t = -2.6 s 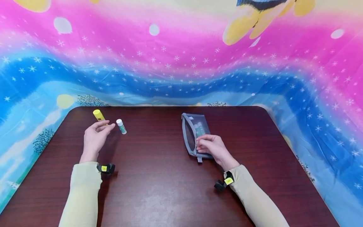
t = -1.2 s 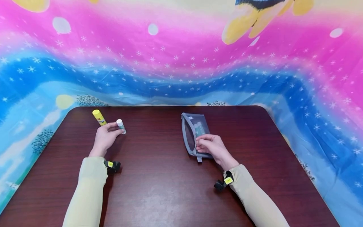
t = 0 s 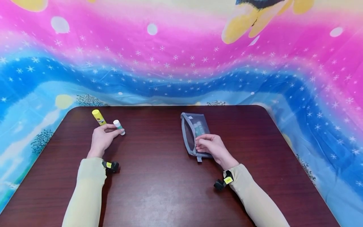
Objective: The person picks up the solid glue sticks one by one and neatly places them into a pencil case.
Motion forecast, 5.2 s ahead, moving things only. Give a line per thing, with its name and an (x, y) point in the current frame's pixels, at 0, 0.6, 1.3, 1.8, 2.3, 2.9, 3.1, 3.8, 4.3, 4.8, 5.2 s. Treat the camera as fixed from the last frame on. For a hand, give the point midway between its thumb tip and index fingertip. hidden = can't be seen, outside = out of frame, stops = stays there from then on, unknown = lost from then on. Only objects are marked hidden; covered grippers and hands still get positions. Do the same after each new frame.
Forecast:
white and green glue stick: (119, 127) (122, 127) (126, 127) (131, 127) (135, 127) (142, 128) (144, 128) (150, 127) (155, 127) (160, 127) (164, 127)
left hand: (121, 128) (123, 126) (128, 127) (132, 127) (137, 127) (143, 127) (146, 127) (152, 127) (157, 127) (162, 126) (166, 127)

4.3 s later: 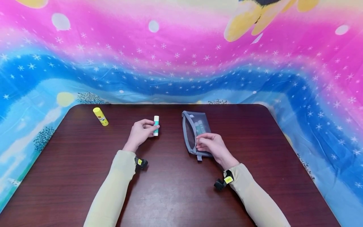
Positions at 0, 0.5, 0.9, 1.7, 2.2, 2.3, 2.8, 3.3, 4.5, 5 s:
white and green glue stick: (156, 125) (161, 125) (165, 125) (173, 127) (179, 128) (181, 128) (189, 130) hidden hidden hidden
left hand: (158, 125) (163, 125) (167, 125) (176, 127) (182, 127) (183, 127) (186, 127) (183, 127) (174, 122) (169, 120)

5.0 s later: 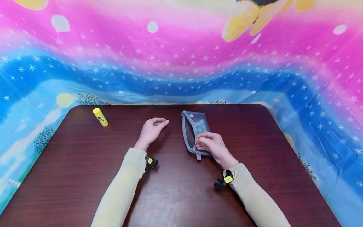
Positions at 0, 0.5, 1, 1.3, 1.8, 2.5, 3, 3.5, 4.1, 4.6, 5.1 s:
left hand: (168, 121) (161, 118) (152, 118) (147, 118) (140, 119) (125, 118) (120, 118) (111, 120) (101, 122) stops

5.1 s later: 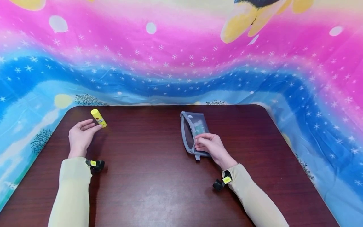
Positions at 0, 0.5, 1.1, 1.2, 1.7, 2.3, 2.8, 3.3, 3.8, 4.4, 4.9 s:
yellow glue stick: (99, 118) (99, 118) (99, 118) (99, 118) (99, 118) (99, 119) (102, 117) (105, 117) (109, 116) (115, 117) (123, 117)
left hand: (97, 122) (98, 122) (99, 119) (99, 118) (98, 117) (99, 118) (100, 116) (104, 115) (109, 115) (115, 115) (123, 116)

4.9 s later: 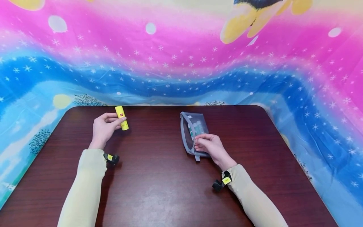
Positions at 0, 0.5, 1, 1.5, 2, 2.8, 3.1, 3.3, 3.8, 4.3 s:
yellow glue stick: (122, 118) (126, 118) (133, 119) (139, 120) (144, 120) (154, 120) (156, 121) (158, 121) (161, 122) (165, 124)
left hand: (122, 116) (127, 117) (134, 118) (140, 119) (145, 119) (155, 119) (158, 120) (159, 120) (162, 121) (166, 123)

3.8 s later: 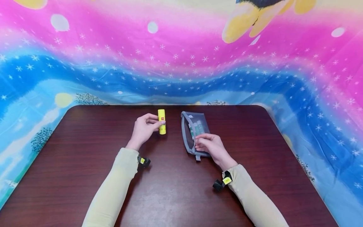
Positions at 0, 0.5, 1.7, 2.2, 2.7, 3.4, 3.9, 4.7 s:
yellow glue stick: (162, 122) (166, 123) (171, 126) (176, 128) (180, 128) (185, 130) (191, 132) (190, 132)
left hand: (163, 121) (167, 122) (173, 125) (178, 126) (181, 127) (185, 127) (186, 126) unknown

